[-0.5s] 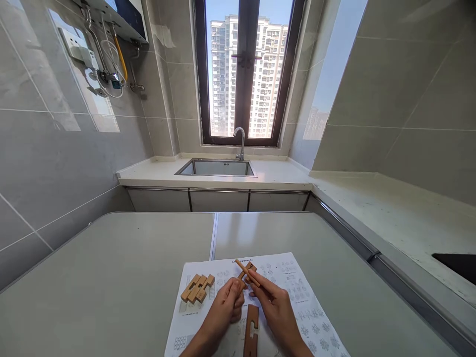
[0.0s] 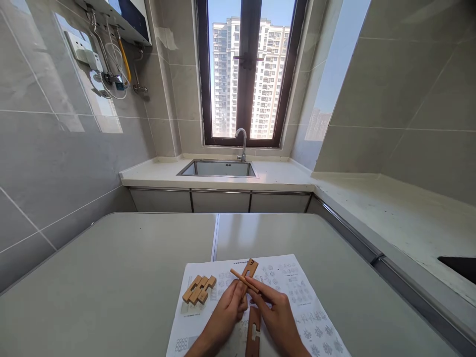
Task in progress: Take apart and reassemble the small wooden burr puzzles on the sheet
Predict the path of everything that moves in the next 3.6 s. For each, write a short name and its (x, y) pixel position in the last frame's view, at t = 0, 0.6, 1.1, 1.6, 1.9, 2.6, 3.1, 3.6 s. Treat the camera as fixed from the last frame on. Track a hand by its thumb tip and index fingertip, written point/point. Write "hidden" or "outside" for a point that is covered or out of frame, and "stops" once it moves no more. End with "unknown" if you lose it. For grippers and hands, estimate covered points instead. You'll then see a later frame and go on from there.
notched wooden puzzle slat: (247, 276) (248, 275) (237, 270) (235, 266) (237, 267) (234, 265) (234, 264) (241, 268)
light wooden puzzle slat: (245, 281) (246, 282) (236, 273) (236, 272) (237, 272) (234, 271) (234, 271) (238, 275)
dark notched wooden puzzle slat: (254, 332) (254, 332) (254, 332) (256, 336) (258, 337) (253, 347) (262, 294) (264, 276)
left hand: (246, 282)/(249, 294) (247, 283)/(253, 294) (239, 277)/(242, 291) (240, 277)/(246, 283) (242, 277)/(248, 282) (240, 275)/(245, 275) (241, 275)/(246, 279) (247, 281)/(251, 289)
right hand: (250, 289)/(245, 276) (254, 295)/(248, 281) (252, 291)/(255, 290) (251, 316)/(249, 307) (251, 319)/(247, 305) (243, 323)/(239, 324) (267, 277)/(262, 275) (269, 274)/(267, 267)

